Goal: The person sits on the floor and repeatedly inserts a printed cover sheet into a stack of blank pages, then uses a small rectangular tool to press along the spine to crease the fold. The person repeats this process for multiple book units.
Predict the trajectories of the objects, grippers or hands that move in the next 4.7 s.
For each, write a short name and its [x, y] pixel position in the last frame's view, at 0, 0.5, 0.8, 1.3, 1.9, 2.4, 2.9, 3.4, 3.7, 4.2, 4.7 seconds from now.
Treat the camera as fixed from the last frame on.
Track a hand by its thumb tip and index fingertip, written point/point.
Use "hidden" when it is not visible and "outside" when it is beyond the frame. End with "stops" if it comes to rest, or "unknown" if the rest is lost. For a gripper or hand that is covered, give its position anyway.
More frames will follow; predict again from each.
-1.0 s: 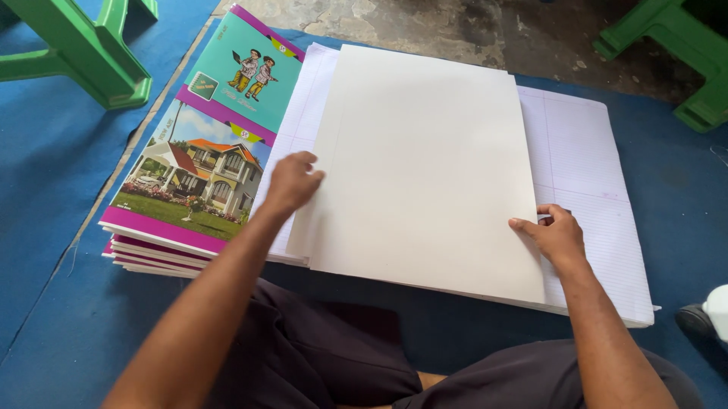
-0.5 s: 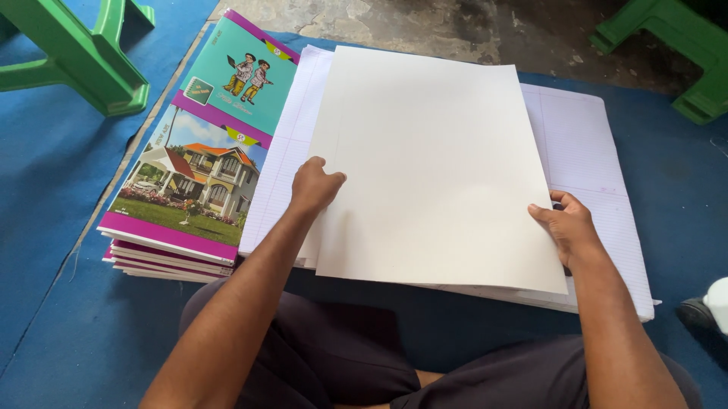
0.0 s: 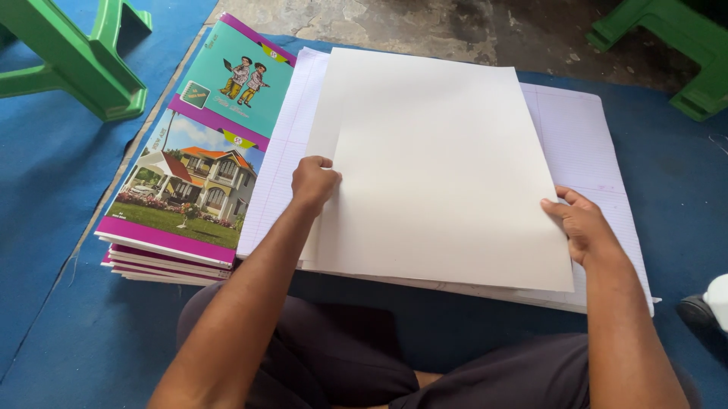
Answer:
printed cover sheet with white back: [441, 170] [459, 172] [454, 169] [463, 153] [435, 149] [430, 149] [424, 157] [424, 158] stops
left hand: [337, 178]/[327, 166] [359, 181]/[347, 169] [365, 184]/[358, 171] [371, 181]/[376, 171] [397, 153]/[391, 174] [392, 163]/[385, 173] [376, 169]/[361, 157] [372, 166]/[362, 157] [370, 167]/[364, 160] [391, 166]/[395, 161] [395, 167]/[404, 158]
right hand: [542, 199]/[543, 190] [555, 180]/[555, 173] [551, 159]/[534, 144] [447, 182]/[455, 149] [402, 199]/[411, 171] [438, 139]/[454, 111] [428, 152]/[442, 124] unknown

